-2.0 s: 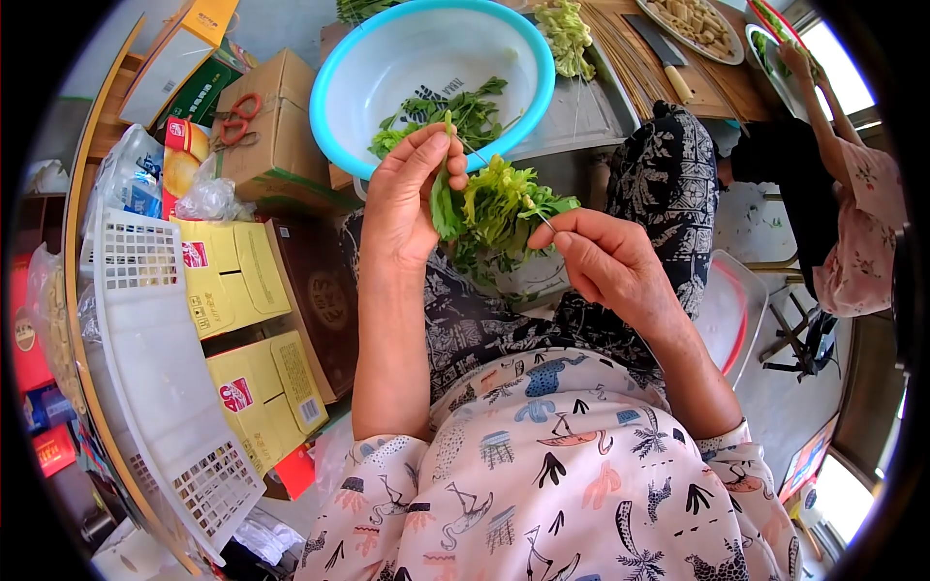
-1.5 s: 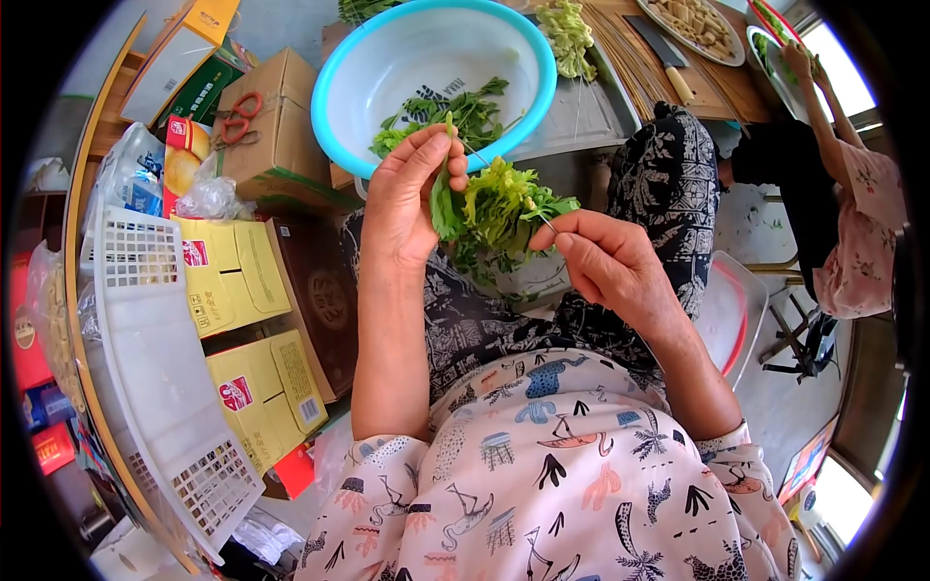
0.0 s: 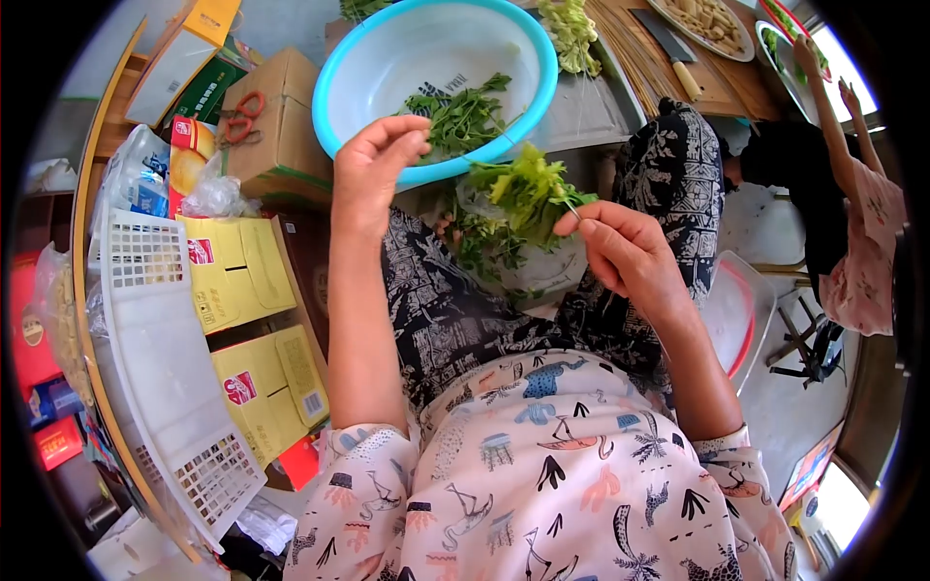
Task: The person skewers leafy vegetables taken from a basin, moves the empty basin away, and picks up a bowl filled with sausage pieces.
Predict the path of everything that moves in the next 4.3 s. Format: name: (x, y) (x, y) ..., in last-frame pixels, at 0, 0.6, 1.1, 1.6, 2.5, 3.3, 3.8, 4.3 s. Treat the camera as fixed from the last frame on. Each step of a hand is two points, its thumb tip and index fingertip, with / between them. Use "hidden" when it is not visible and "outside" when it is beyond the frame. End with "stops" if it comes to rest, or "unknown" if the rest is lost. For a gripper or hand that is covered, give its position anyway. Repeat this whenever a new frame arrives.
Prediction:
metal skewer threaded with leafy greens: (535, 187) (567, 177) (564, 179) (561, 183) (557, 193) (520, 191) (509, 198) (510, 201)
pale-stemmed leafy sprig: hidden hidden hidden (401, 137) (419, 107) (436, 149) (434, 158) (432, 163)
left hand: (417, 133)/(424, 124) (420, 136)/(421, 131) (432, 131)/(432, 122) (393, 129)/(394, 127) (398, 98)/(402, 92) (438, 126)/(450, 120) (436, 134)/(449, 127) (436, 134)/(448, 130)
right hand: (587, 223)/(564, 233) (609, 211)/(589, 220) (604, 211)/(587, 221) (600, 218)/(583, 226) (594, 225)/(578, 233) (584, 242)/(562, 249) (568, 248)/(546, 255) (567, 251)/(546, 261)

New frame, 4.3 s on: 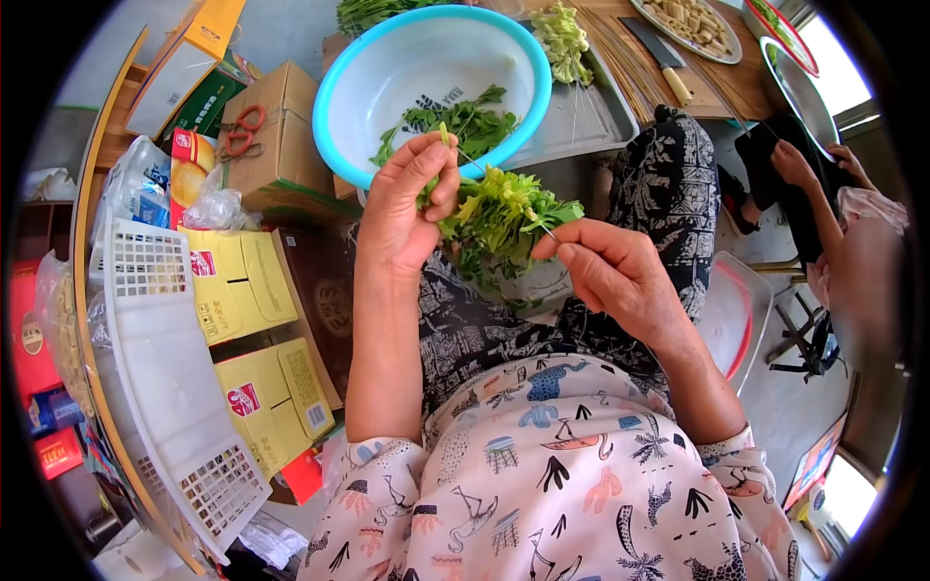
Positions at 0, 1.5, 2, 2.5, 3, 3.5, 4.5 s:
metal skewer threaded with leafy greens: (511, 206) (513, 208) (515, 213) (522, 216) (532, 206) (580, 172) (574, 165)
pale-stemmed leafy sprig: (436, 171) (439, 175) (439, 180) (444, 185) (480, 197) hidden hidden
left hand: (439, 144)/(450, 140) (442, 150)/(452, 143) (440, 157)/(449, 149) (448, 165)/(454, 158) (492, 176)/(496, 166) (384, 135)/(390, 128) (448, 127)/(444, 103)
right hand: (567, 251)/(548, 262) (571, 252)/(550, 263) (574, 256)/(553, 267) (581, 254)/(562, 267) (580, 239)/(558, 253) (627, 207)/(606, 214) (618, 201)/(598, 208)

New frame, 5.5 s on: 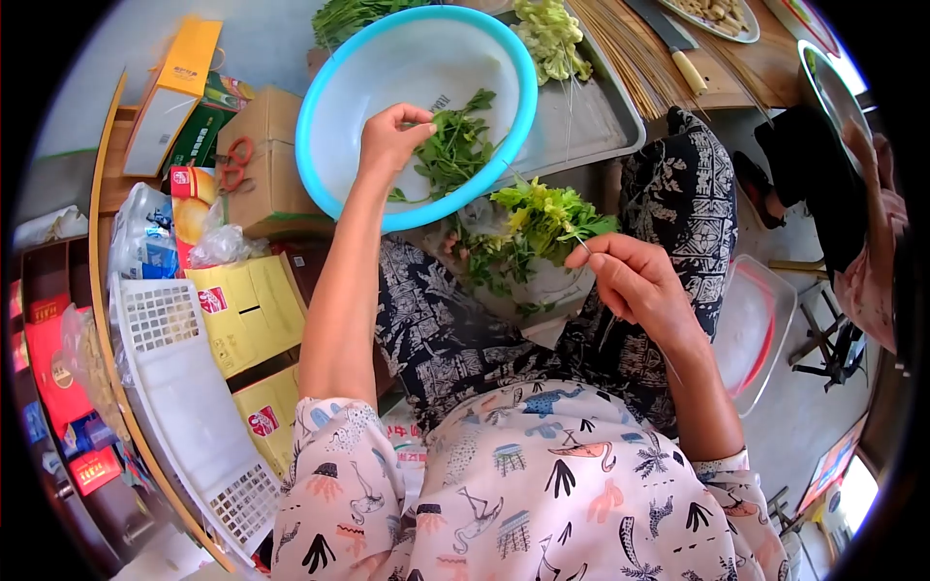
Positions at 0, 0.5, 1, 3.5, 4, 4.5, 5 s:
metal skewer threaded with leafy greens: (552, 216) (521, 251) (461, 292) hidden (459, 305) (460, 307) (534, 238)
broad-leaved green sprig: (440, 137) (429, 183) (408, 234) (412, 250) (419, 264) (427, 278) hidden
left hand: (431, 129)/(428, 123) (390, 169)/(397, 159) (390, 220)/(392, 201) (393, 232)/(392, 211) unknown
right hand: (597, 259)/(577, 268) (581, 299)/(558, 307) (528, 344)/(507, 352) unknown

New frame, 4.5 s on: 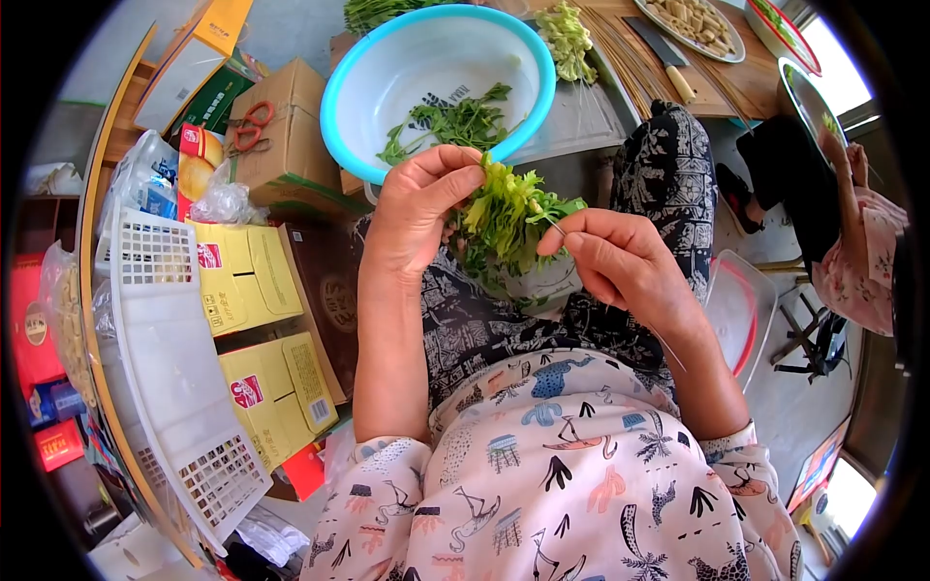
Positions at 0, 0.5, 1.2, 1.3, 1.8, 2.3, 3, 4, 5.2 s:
metal skewer threaded with leafy greens: (513, 205) (565, 172) (577, 157) (575, 156) (575, 159) (570, 163) stops
left hand: (476, 171)/(477, 157) (438, 130)/(443, 120) (423, 127)/(420, 107) (441, 136)/(443, 109) (408, 118)/(413, 108) (447, 91)/(441, 98) (458, 96)/(460, 93) (473, 117)/(470, 114) (418, 89)/(415, 90)
right hand: (573, 238)/(553, 255) (624, 204)/(602, 215) (620, 191)/(601, 200) (618, 190)/(599, 199) (615, 192)/(596, 202) (611, 197)/(594, 206) (610, 198)/(596, 209) stops

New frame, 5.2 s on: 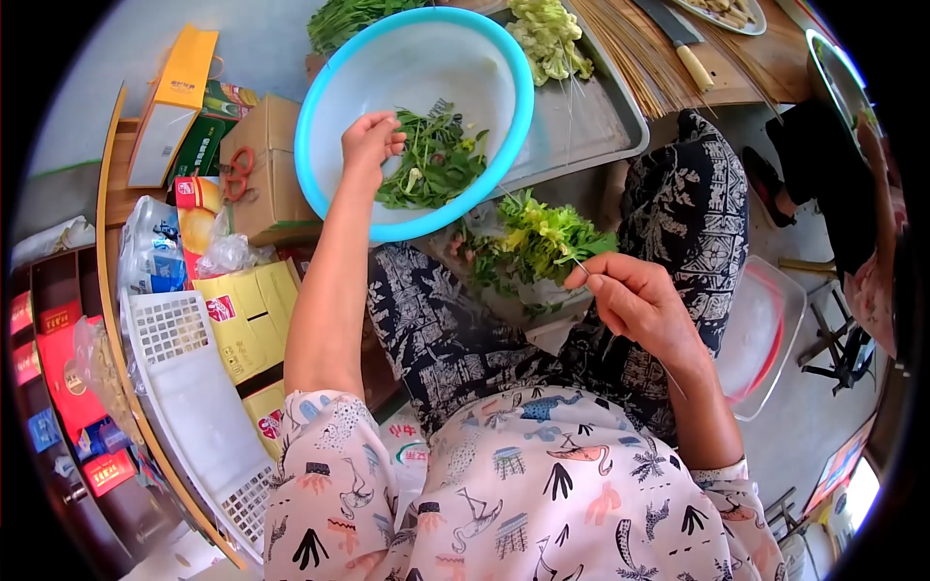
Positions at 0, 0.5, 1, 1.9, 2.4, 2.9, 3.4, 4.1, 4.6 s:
metal skewer threaded with leafy greens: (552, 234) (553, 225) (548, 237) (544, 236) (488, 288) (450, 325) (441, 338) (440, 343) (440, 347)
slender dark green sprig: hidden hidden (397, 129) (373, 182) (397, 249) (382, 287) (368, 298) (371, 295) (366, 306)
left hand: (389, 118)/(389, 117) (410, 142)/(404, 143) (369, 113)/(371, 110) (354, 157)/(361, 151) (370, 216)/(383, 195) (360, 260)/(378, 237) (347, 274)/(363, 248) (354, 271)/(367, 246) (350, 286)/(364, 260)
right hand: (594, 281)/(578, 290) (592, 274)/(576, 284) (592, 282)/(575, 291) (589, 277)/(572, 285) (562, 355)/(536, 352) (516, 385)/(498, 382) (507, 394)/(490, 391) unknown

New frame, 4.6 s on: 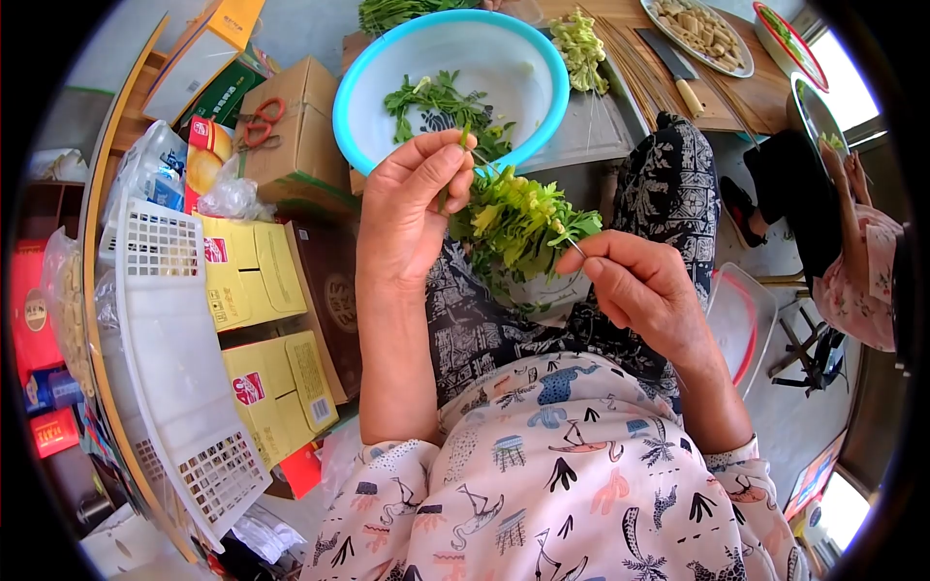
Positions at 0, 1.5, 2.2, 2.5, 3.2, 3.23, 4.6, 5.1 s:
metal skewer threaded with leafy greens: (527, 216) (530, 199) (577, 184) (585, 175) (575, 182) (574, 182) (577, 185) (587, 184)
slender dark green sprig: (455, 180) (478, 189) hidden hidden hidden hidden hidden hidden
thin-stemmed green sprig: hidden hidden hidden hidden hidden hidden (468, 133) (480, 148)
left hand: (452, 151)/(463, 139) (489, 161)/(493, 143) (386, 107)/(391, 107) (411, 127)/(407, 131) (424, 119)/(416, 125) (425, 119)/(416, 126) (460, 117)/(458, 118) (465, 112)/(471, 117)
right hand: (592, 263)/(569, 273) (597, 243)/(573, 256) (627, 214)/(608, 224) (624, 210)/(606, 220) (617, 214)/(601, 224) (617, 214)/(601, 224) (616, 217)/(601, 227) (634, 226)/(612, 236)

